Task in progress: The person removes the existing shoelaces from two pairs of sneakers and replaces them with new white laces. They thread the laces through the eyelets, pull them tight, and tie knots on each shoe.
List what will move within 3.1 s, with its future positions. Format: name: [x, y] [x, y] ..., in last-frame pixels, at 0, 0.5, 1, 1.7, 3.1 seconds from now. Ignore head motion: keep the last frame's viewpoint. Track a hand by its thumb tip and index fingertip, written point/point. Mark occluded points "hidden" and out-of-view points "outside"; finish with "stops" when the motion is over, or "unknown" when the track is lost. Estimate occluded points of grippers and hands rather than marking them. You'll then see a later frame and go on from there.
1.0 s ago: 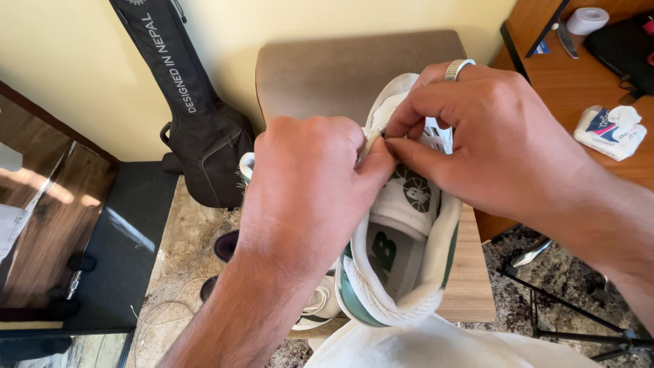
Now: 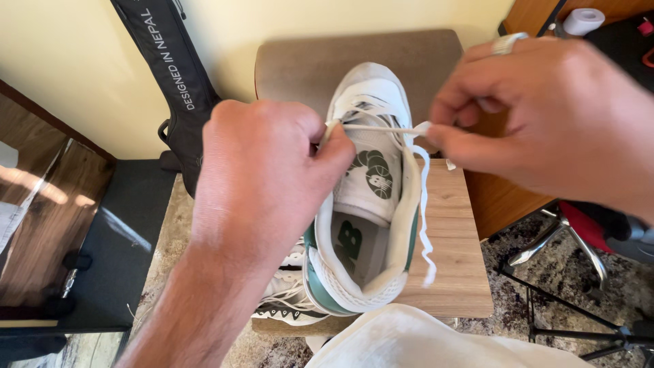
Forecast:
white and green sneaker: [368, 194] [368, 195] [367, 194] [389, 198] [357, 180]
white shoelace: [413, 141] [421, 134] [424, 145] [446, 141] [435, 208]
left hand: [342, 133]/[310, 167] [350, 133]/[311, 167] [342, 136]/[304, 175] [370, 139]/[336, 165] [334, 125]/[303, 165]
right hand: [440, 138]/[456, 125] [404, 143]/[407, 113] [483, 151]/[493, 140] [405, 143]/[410, 130] [512, 134]/[528, 129]

